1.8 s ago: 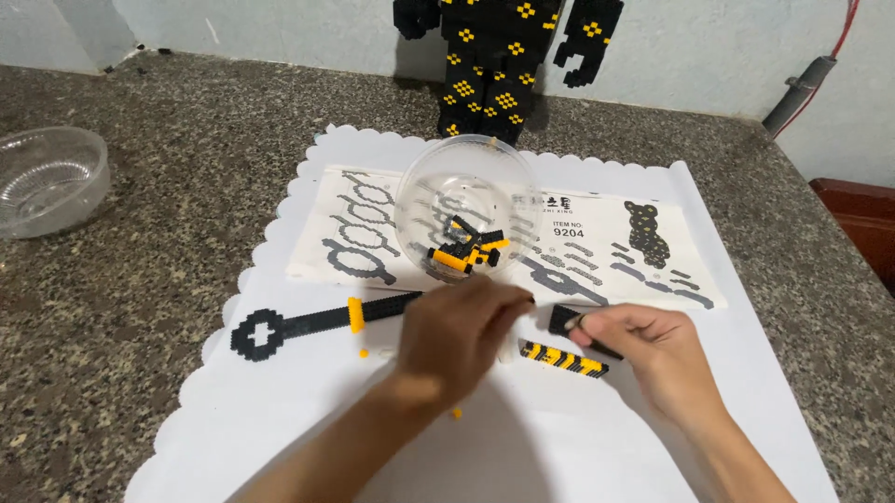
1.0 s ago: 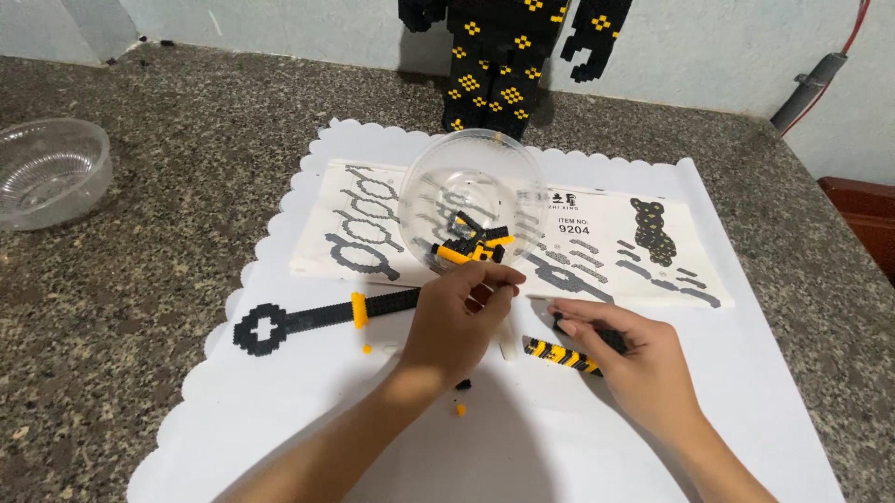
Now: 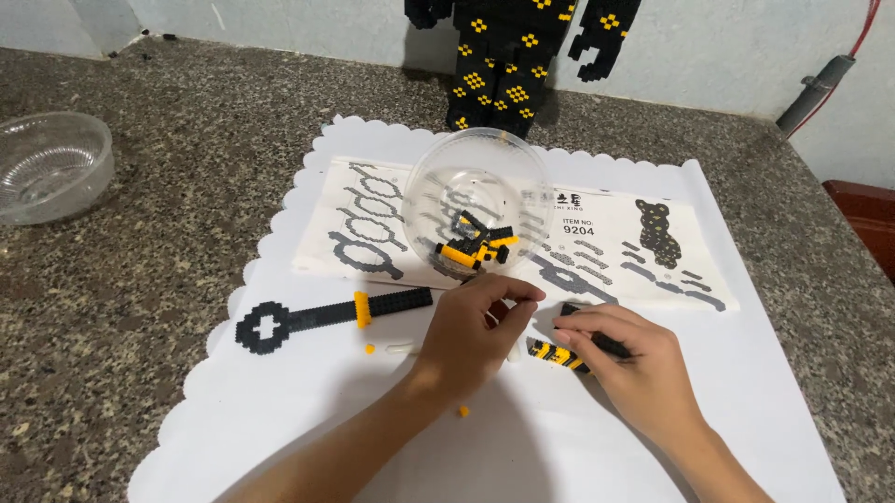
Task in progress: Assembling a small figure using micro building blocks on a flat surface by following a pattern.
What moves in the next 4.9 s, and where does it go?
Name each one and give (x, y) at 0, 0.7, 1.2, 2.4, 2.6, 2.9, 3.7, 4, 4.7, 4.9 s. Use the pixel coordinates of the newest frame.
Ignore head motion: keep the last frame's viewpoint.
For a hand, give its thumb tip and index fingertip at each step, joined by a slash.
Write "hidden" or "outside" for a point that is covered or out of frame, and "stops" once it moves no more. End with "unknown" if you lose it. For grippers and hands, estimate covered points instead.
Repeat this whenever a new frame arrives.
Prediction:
black and yellow striped block assembly: (559, 355) (573, 355) (582, 357) (587, 342) (583, 351) stops
tiny black brick: (537, 300) (529, 336) (548, 315) (543, 324) (541, 337) (539, 342) (541, 346) (541, 345) hidden hidden
left hand: (528, 306)/(541, 299) (525, 339)/(529, 329) (541, 317)/(544, 320) (538, 322)/(551, 317) (535, 341)/(548, 332) (534, 348)/(539, 336) (535, 348)/(538, 340) stops
right hand: (561, 337)/(557, 330) (539, 364)/(533, 342) (570, 346)/(550, 317) (564, 349)/(554, 331) (559, 358)/(550, 350) (554, 362)/(549, 348) (554, 361)/(548, 352) (554, 360)/(549, 353) (556, 360)/(542, 344) (553, 359)/(542, 345)

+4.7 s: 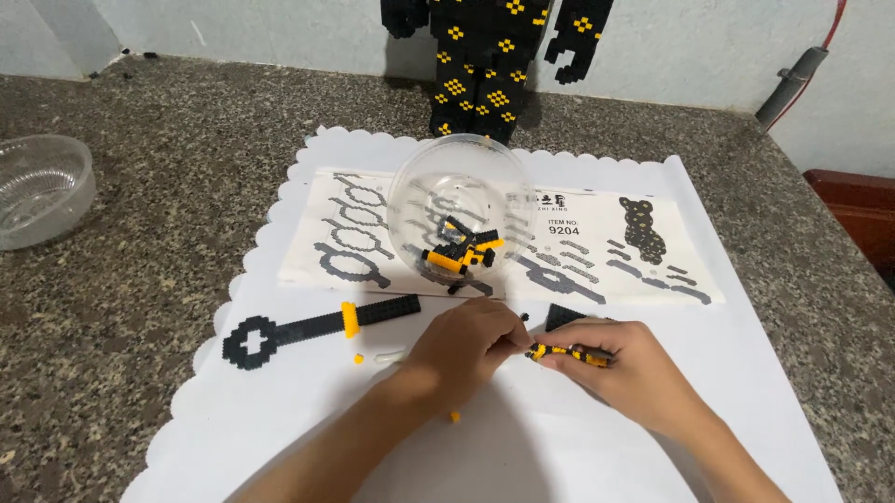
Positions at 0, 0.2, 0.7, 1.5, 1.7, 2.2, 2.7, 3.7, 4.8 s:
small translucent white hammer: (389, 356) (389, 356) (389, 356) (389, 356) (389, 356) (389, 356) (389, 356) (389, 356) (540, 322)
left hand: (520, 344)/(517, 348) (521, 347)/(521, 345) (514, 343)/(517, 349) (516, 345)/(516, 351) (513, 344)/(517, 349) (503, 349)/(527, 349) (492, 343)/(518, 355) (515, 343)/(515, 359) (530, 327)/(516, 339)

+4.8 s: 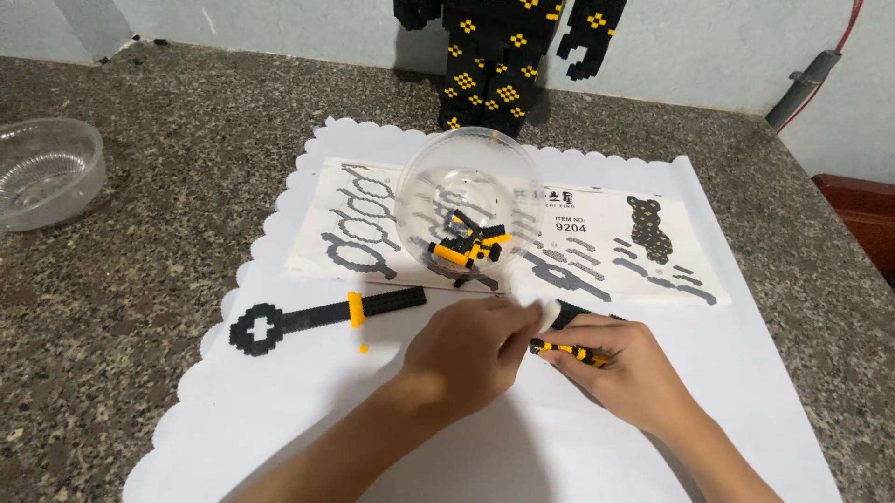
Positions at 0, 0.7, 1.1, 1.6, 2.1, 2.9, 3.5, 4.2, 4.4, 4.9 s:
small translucent white hammer: (547, 316) (538, 315) (535, 310) (533, 306) (525, 322) (523, 323) (527, 323) (528, 327) (528, 321) (508, 313)
left hand: (536, 321)/(521, 333) (531, 317)/(510, 346) (525, 320)/(514, 337) (528, 318)/(525, 318) (502, 352)/(517, 345) (500, 352)/(512, 309) (509, 357)/(525, 332) (523, 344)/(534, 341) (521, 338)/(527, 343) (494, 315)/(512, 287)
right hand: (551, 355)/(535, 340) (549, 356)/(534, 344) (546, 358)/(536, 347) (547, 357)/(537, 346) (546, 355)/(536, 341) (546, 355)/(536, 340) (547, 356)/(538, 339) (549, 356)/(535, 340) (547, 356)/(537, 341) (572, 340)/(544, 322)

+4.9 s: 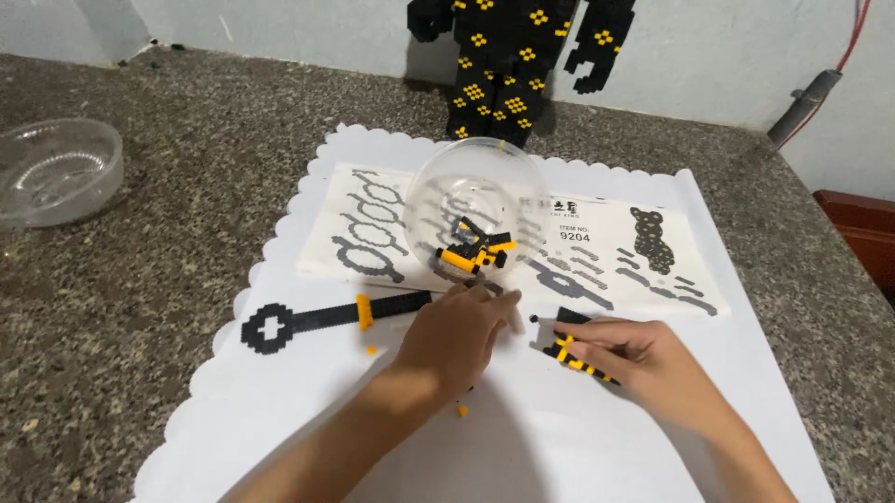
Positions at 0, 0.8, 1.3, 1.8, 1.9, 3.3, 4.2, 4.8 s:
small translucent white hammer: (515, 319) (404, 356) stops
tiny black brick: (533, 319) (533, 319) (525, 333) (517, 331) (520, 333) (546, 348) stops
left hand: (498, 321)/(516, 293) (517, 320)/(525, 296) (521, 343)/(527, 333) (512, 334)/(524, 337) (512, 335)/(524, 339) (544, 349)/(543, 348) stops
right hand: (575, 347)/(547, 328) (588, 352)/(559, 330) (588, 354)/(559, 333) (570, 360)/(548, 342) (572, 359)/(549, 339) (561, 365)/(553, 358) (562, 365)/(561, 366) (564, 366)/(566, 372)

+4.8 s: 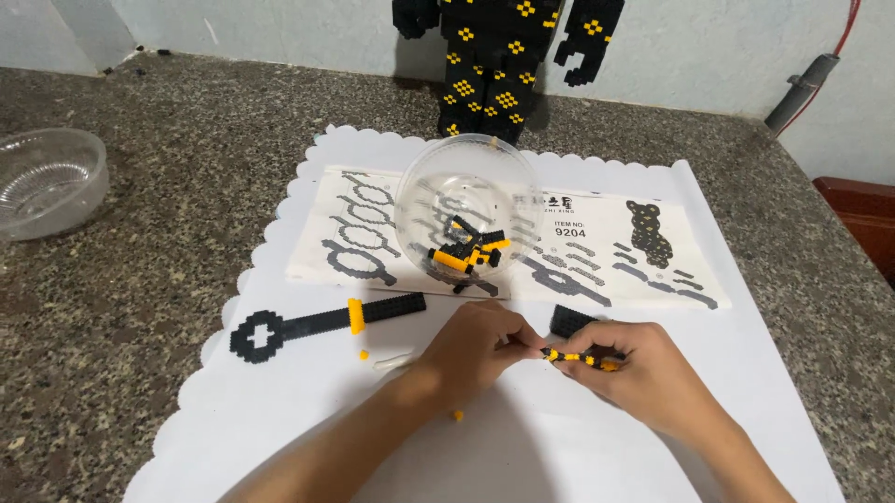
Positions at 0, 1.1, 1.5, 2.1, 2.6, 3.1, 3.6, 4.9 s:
small translucent white hammer: (393, 363) (393, 363) (393, 363) (393, 363) (393, 363) (393, 363) (393, 363) (496, 342)
left hand: (538, 352)/(538, 351) (537, 351)/(530, 359) (532, 349)/(528, 358) (513, 366)/(539, 355) (491, 365)/(534, 353) (533, 353)/(539, 355) (538, 347)/(549, 340) (485, 359)/(495, 313)
right hand: (561, 365)/(563, 371) (558, 367)/(552, 367) (558, 368)/(554, 367) (562, 366)/(558, 365) (561, 362)/(554, 358) (560, 362)/(553, 358) (558, 363)/(556, 359) (561, 365)/(551, 346)

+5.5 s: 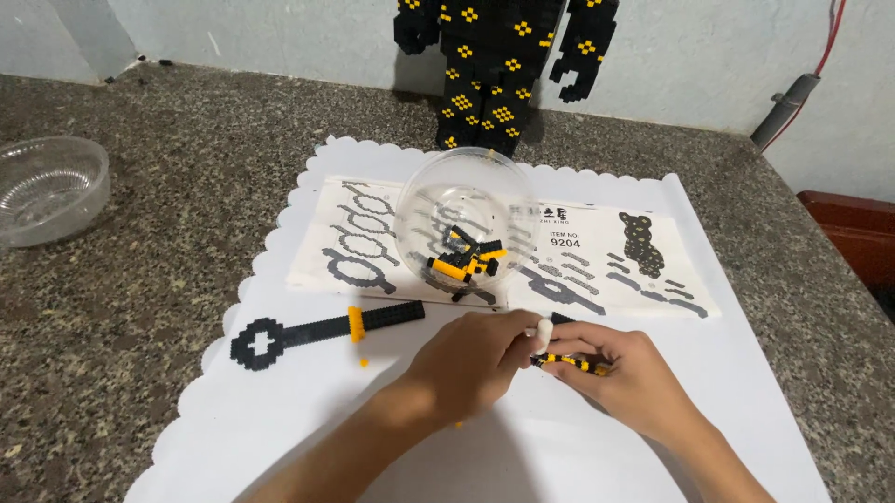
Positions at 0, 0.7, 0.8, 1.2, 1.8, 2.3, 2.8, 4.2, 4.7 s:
small translucent white hammer: (543, 334) (558, 323) (559, 322) (554, 323) (540, 329) (533, 332) hidden (491, 332) hidden
left hand: (528, 339)/(526, 355) (527, 354)/(566, 316) (531, 354)/(568, 314) (527, 358)/(562, 311) (503, 370)/(541, 322) (519, 350)/(532, 299) (504, 330)/(513, 324) (479, 401)/(482, 407) (533, 343)/(536, 339)

